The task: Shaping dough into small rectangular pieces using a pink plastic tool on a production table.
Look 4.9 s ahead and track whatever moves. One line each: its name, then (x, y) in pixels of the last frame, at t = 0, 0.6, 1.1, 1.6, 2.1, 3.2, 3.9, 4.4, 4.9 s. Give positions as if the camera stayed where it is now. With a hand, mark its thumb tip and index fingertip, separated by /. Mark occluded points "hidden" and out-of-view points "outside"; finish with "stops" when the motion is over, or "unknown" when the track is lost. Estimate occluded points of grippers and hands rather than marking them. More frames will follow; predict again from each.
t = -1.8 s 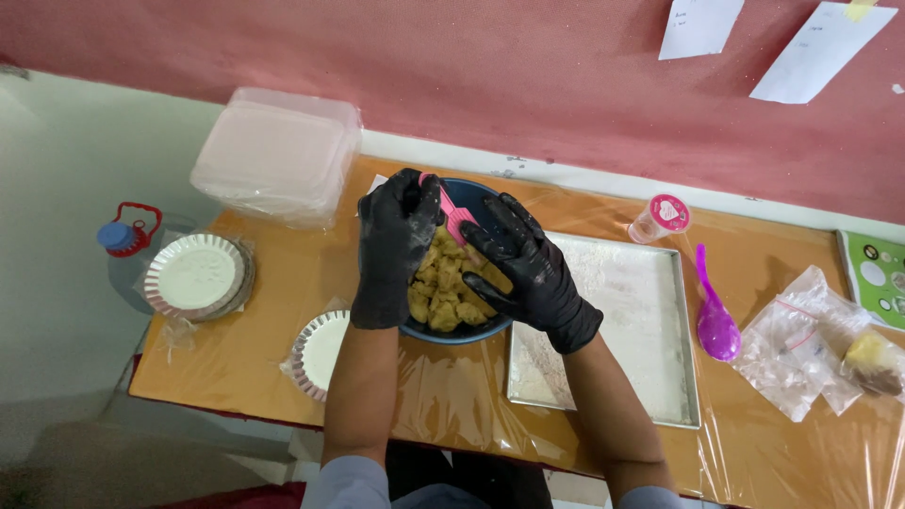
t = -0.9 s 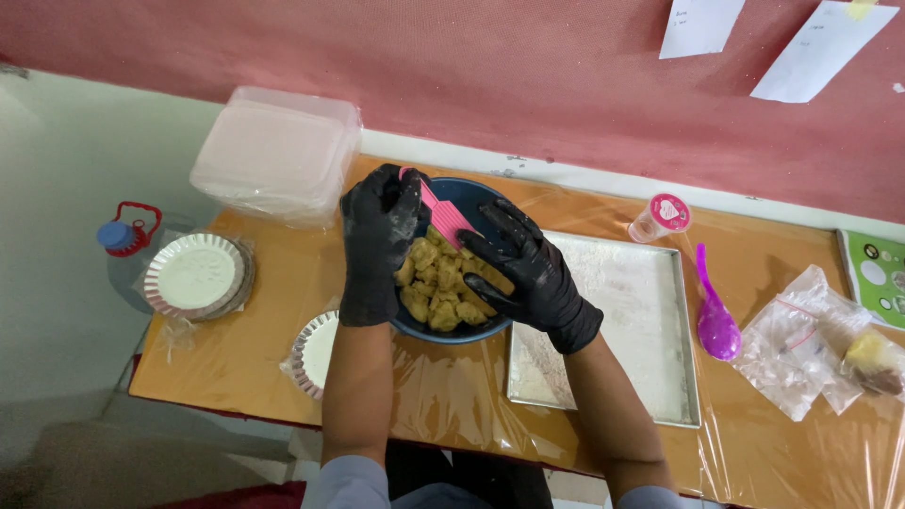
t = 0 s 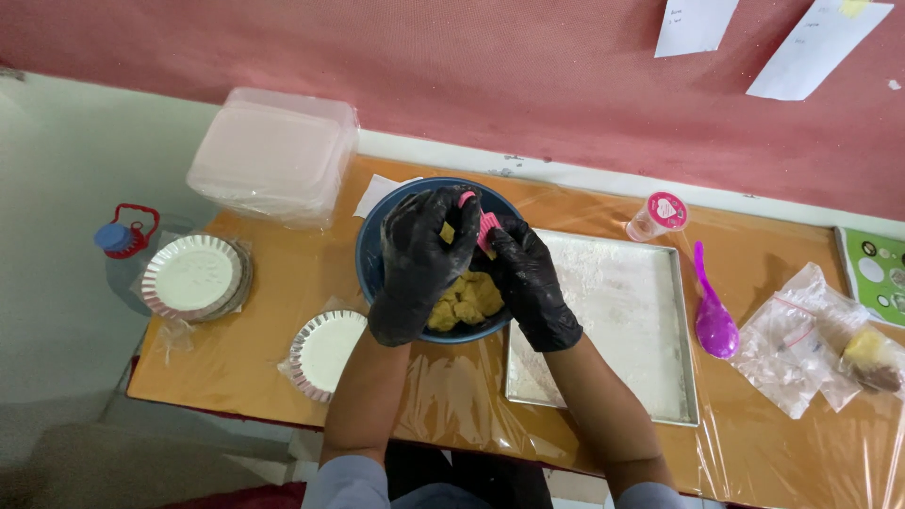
pink ridged plastic tool: (482, 223) (471, 221) (446, 212) (452, 221) (453, 219) (462, 220) (461, 224) (454, 232) (438, 245)
floured metal baking tray: (602, 327) (602, 327) (602, 327) (602, 327) (602, 327) (602, 328) (612, 340) (647, 337) (642, 334)
small ridged rectangular dough piece: (481, 243) (487, 251) (505, 251) hidden hidden (562, 255) stops
left hand: (473, 202)/(465, 208) (456, 188)/(451, 199) (409, 174)/(419, 181) (415, 182)/(428, 188) (418, 181)/(430, 189) (429, 182)/(438, 189) (435, 185)/(442, 195) (432, 185)/(435, 205) (437, 207)/(424, 210)
right hand: (491, 230)/(490, 223) (490, 237)/(486, 228) (509, 233)/(496, 220) (568, 245)/(558, 246) (527, 247)/(527, 235) (581, 238)/(571, 226) (594, 245)/(585, 238) (611, 250)/(608, 237) (487, 254)/(483, 230)

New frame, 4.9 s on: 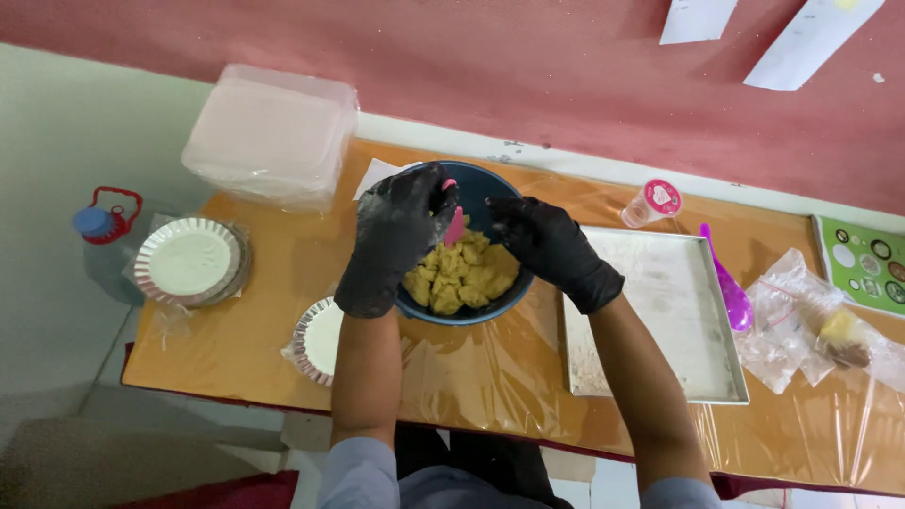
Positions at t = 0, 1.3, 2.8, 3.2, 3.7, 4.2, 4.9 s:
pink ridged plastic tool: (454, 222) (455, 250) (444, 203) (456, 185) (489, 189) (488, 193) (486, 199)
small lump of yellow dough: hidden hidden hidden (485, 215) (499, 197) (495, 197) (499, 205)
left hand: (454, 184)/(440, 187) (456, 250)/(447, 226) (436, 209)/(424, 178) (449, 198)/(439, 168) (481, 210)/(484, 181) (493, 208)/(487, 191) (486, 211)/(481, 196)
right hand: (497, 233)/(494, 210) (452, 255)/(449, 243) (444, 277)/(444, 249) (487, 231)/(488, 208) (510, 197)/(514, 175) (501, 202)/(507, 181) (503, 219)/(504, 191)

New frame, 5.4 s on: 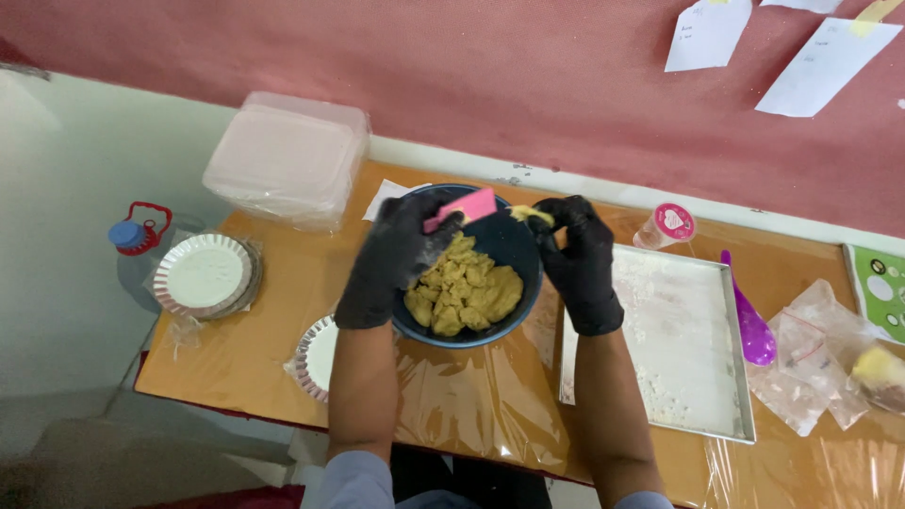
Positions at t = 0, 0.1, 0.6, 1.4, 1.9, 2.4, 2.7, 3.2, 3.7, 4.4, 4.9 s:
pink ridged plastic tool: (464, 209) (437, 207) (491, 210) (478, 214) (435, 182) (469, 205) (492, 211) (519, 219) (535, 220) stops
small lump of yellow dough: (530, 213) (549, 211) (497, 224) (503, 221) (487, 239) (486, 270) (480, 227) (507, 231) (525, 230) stops
left hand: (466, 218)/(458, 197) (430, 221)/(428, 203) (470, 216)/(473, 220) (485, 213)/(477, 210) (438, 196)/(430, 186) (472, 213)/(463, 200) (480, 216)/(482, 210) (489, 240)/(493, 205) (504, 248)/(499, 223) (511, 254)/(510, 222) (501, 255)/(497, 207)
right hand: (530, 220)/(539, 210) (550, 212)/(561, 207) (496, 233)/(507, 218) (507, 223)/(517, 214) (493, 244)/(496, 224) (467, 274)/(462, 266) (514, 227)/(518, 195) (495, 237)/(521, 193) (505, 235)/(541, 204) (515, 225)/(541, 207) (512, 226)/(533, 198)

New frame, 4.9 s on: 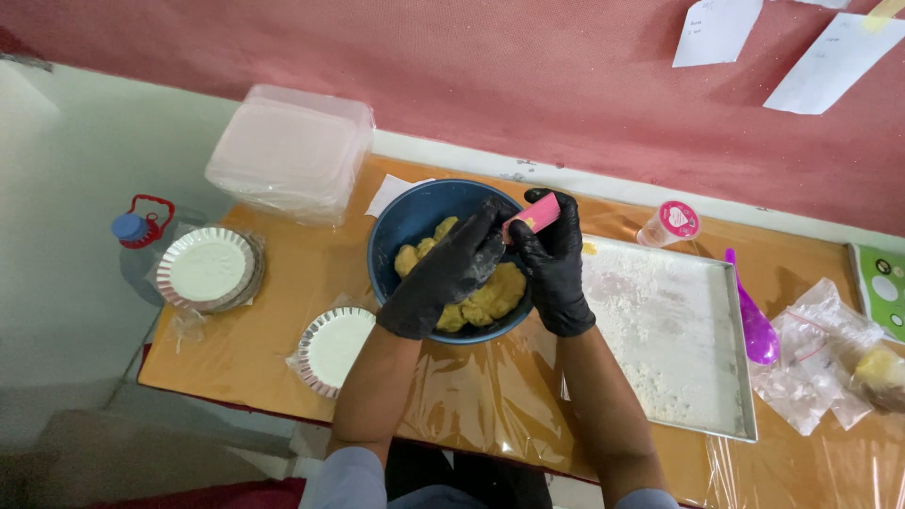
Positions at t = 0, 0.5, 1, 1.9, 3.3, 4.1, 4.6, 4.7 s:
pink ridged plastic tool: (534, 216) (534, 217) (531, 214) (524, 217) (508, 216) (506, 220) (508, 221) (518, 222)
small lump of yellow dough: (526, 223) (514, 232) (515, 224) (502, 232) stops
left hand: (502, 250)/(499, 202) (502, 240)/(504, 207) (484, 236)/(489, 211) (493, 249)/(496, 206) (472, 245)/(473, 214) (476, 243)/(474, 208) (478, 246)/(478, 208) (483, 252)/(480, 211)
right hand: (513, 222)/(535, 193) (538, 219)/(548, 190) (513, 231)/(539, 182) (503, 219)/(527, 181) (516, 213)/(513, 206) (497, 218)/(520, 179) (505, 213)/(513, 189) (503, 214)/(516, 193)

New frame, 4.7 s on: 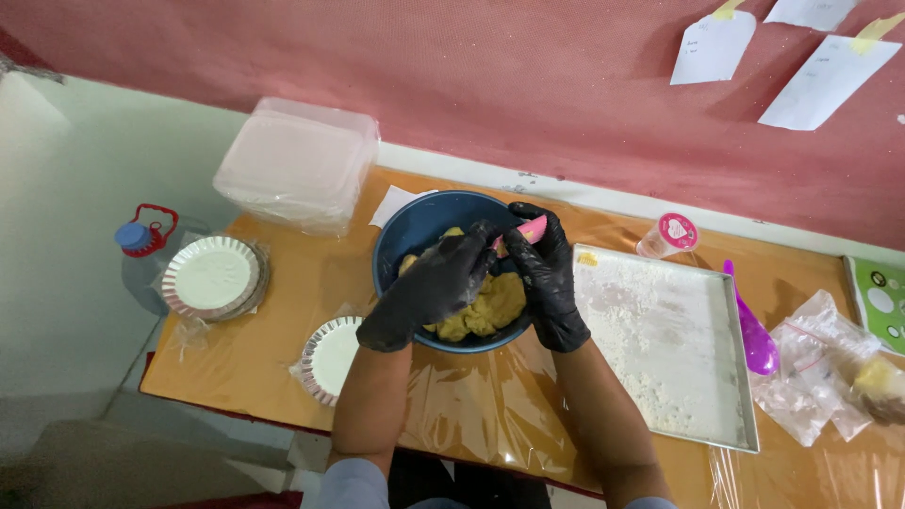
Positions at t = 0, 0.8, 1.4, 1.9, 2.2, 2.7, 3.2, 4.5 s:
pink ridged plastic tool: (523, 233) (520, 223) (534, 222) (534, 222) (504, 203) (526, 205) (535, 206) (542, 225)
small lump of yellow dough: (506, 242) (511, 231) (524, 232) (525, 229) (499, 207) (517, 211) (528, 212) (536, 235)
left hand: (489, 263)/(486, 222) (496, 253)/(496, 221) (514, 229)/(513, 221) (514, 230)/(512, 223) (501, 221)/(494, 211) (509, 220)/(507, 205) (525, 224)/(524, 208) (512, 257)/(531, 234)
right hand: (509, 226)/(521, 205) (529, 218)/(525, 204) (539, 216)/(540, 219) (542, 215)/(542, 217) (581, 205)/(615, 195) (520, 227)/(512, 226) (527, 232)/(536, 214) (566, 220)/(581, 193)

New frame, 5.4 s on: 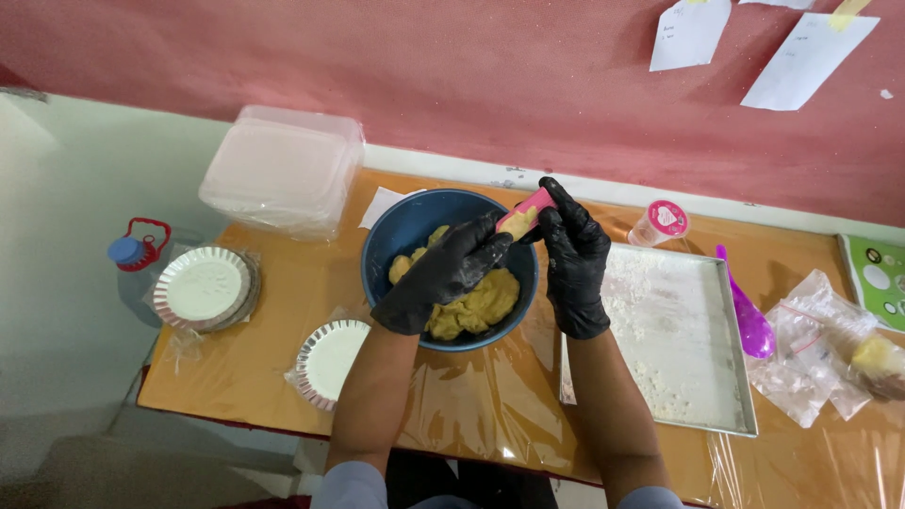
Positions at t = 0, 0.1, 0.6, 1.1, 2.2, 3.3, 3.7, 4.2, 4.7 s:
pink ridged plastic tool: (525, 213) (521, 217) (520, 218) (434, 186) (412, 187) (446, 208) (478, 227) (483, 224) (483, 219)
small lump of yellow dough: (519, 222) (518, 222) (516, 223) (433, 191) (412, 192) (441, 215) (474, 235) (477, 233) (479, 226)
left hand: (514, 237)/(509, 244) (516, 234)/(511, 241) (518, 237)/(508, 238) (426, 217)/(422, 185) (411, 213)/(408, 180) (438, 227)/(432, 193) (454, 251)/(458, 219) (458, 251)/(460, 215) (467, 239)/(472, 209)
right hand: (548, 212)/(558, 184) (549, 212)/(559, 185) (548, 215)/(558, 187) (477, 253)/(479, 231) (432, 269)/(440, 264) (481, 251)/(488, 234) (496, 232)/(493, 217) (495, 230)/(499, 216) (503, 221)/(492, 209)

